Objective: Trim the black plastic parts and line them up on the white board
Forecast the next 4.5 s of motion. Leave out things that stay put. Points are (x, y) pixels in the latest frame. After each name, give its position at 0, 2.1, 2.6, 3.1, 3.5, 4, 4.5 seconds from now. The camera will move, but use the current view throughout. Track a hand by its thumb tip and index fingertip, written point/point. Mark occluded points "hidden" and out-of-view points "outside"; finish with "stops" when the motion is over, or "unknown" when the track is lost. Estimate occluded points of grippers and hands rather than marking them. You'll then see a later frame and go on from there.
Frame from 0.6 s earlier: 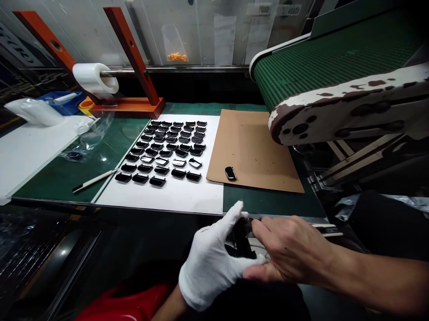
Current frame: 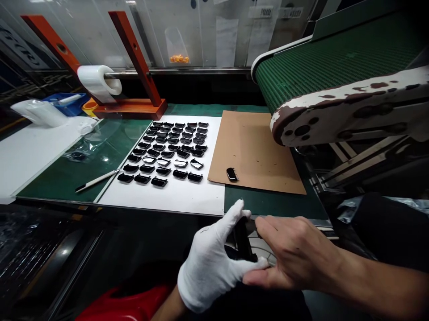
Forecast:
black plastic part: (243, 241) (256, 167) stops
black plastic part: (232, 175) (233, 176) (235, 179) (237, 211) (235, 242) (233, 243) (229, 239)
trimming knife with pale handle: (268, 227) hidden hidden (282, 230) (255, 234) (251, 232) (248, 233)
left hand: (263, 263)/(241, 199) (243, 189)/(237, 161) (240, 190)/(238, 167) (252, 229)/(234, 185) (255, 267)/(229, 207) (250, 265)/(228, 207) (244, 252)/(226, 213)

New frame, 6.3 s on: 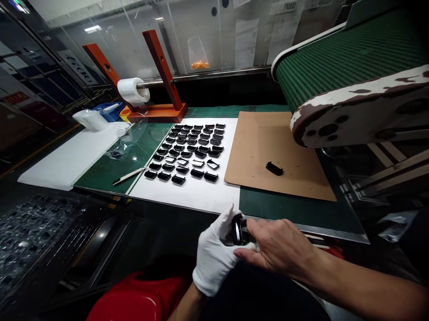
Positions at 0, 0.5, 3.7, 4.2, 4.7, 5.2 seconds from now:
black plastic part: (239, 230) (237, 232) (257, 166) stops
black plastic part: hidden hidden outside outside (273, 237) (268, 220)
black plastic part: hidden hidden outside outside (357, 184) (310, 223)
trimming knife with pale handle: (259, 230) (252, 238) hidden hidden hidden (300, 247)
left hand: (254, 248)/(234, 206) (250, 243)/(228, 205) outside outside (262, 225)/(273, 218) (250, 224)/(250, 196)
right hand: (233, 251)/(252, 236) (235, 252)/(246, 246) unknown

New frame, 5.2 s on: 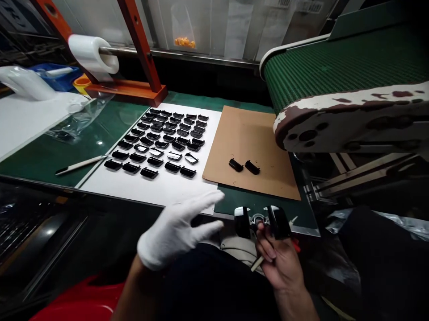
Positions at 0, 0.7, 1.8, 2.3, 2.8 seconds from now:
black plastic part: (242, 222) (238, 228) (243, 230) (240, 232) (236, 233)
black plastic part: (279, 222) (276, 230) (277, 222) (271, 220) (274, 230)
trimming knife with pale handle: (269, 250) (270, 254) (273, 257) (266, 261) (269, 258)
black plastic sprue: (259, 219) (257, 225) (260, 225) (255, 226) (254, 230)
left hand: (224, 229)/(227, 199) (256, 256)/(251, 192) (248, 260)/(242, 197) (249, 259)/(241, 198) (250, 261)/(246, 197)
right hand: (263, 231)/(262, 231) (263, 237)/(263, 233) (266, 233)/(267, 237) (263, 232)/(261, 231) (264, 240)/(264, 247)

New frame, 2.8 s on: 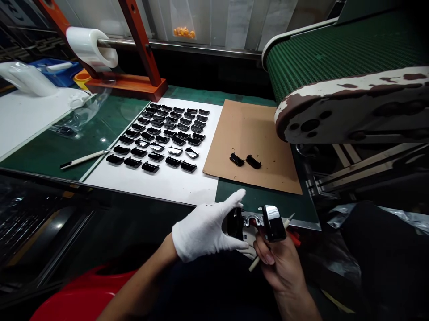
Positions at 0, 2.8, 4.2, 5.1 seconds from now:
black plastic part: (235, 225) (232, 235) (215, 168) (215, 168)
black plastic part: (273, 223) hidden (241, 221) (236, 274)
trimming knife with pale handle: (267, 248) hidden (283, 237) (249, 250)
left hand: (248, 251)/(245, 189) (263, 251)/(257, 206) (244, 233)/(256, 196) (244, 301)/(239, 246)

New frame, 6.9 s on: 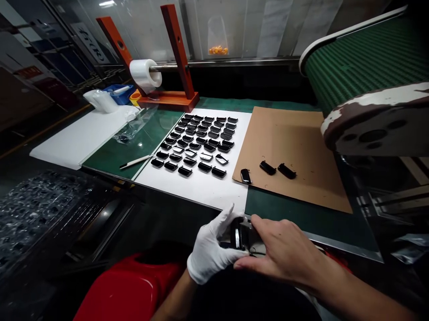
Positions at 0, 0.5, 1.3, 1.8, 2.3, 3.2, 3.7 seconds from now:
black plastic part: (239, 235) (237, 234) (236, 233) (237, 234) (238, 233) (235, 232) (234, 228)
trimming knife with pale handle: (260, 231) (257, 231) (256, 235) (257, 231) (256, 231) (253, 233) (251, 236)
left hand: (247, 255)/(233, 205) (246, 254)/(232, 205) (246, 251)/(231, 207) (247, 255)/(233, 205) (246, 251)/(233, 206) (245, 248)/(230, 207) (243, 245)/(230, 207)
right hand: (235, 267)/(256, 241) (231, 263)/(249, 240) (234, 255)/(250, 243) (231, 265)/(252, 239) (232, 257)/(248, 237) (232, 252)/(245, 235) (234, 247)/(247, 244)

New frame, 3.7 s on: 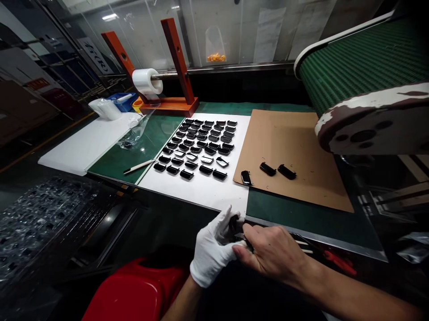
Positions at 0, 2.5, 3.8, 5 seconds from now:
black plastic part: (245, 177) (259, 195) (250, 245) (241, 239)
black plastic part: (235, 228) (291, 185) stops
trimming knife with pale handle: (252, 236) (300, 251) (266, 239) (258, 236)
left hand: (245, 245)/(231, 208) (263, 208)/(258, 173) (259, 259)/(243, 214) (252, 254)/(235, 212)
right hand: (235, 247)/(249, 244) (293, 252)/(281, 255) (240, 268)/(258, 247) (233, 264)/(252, 244)

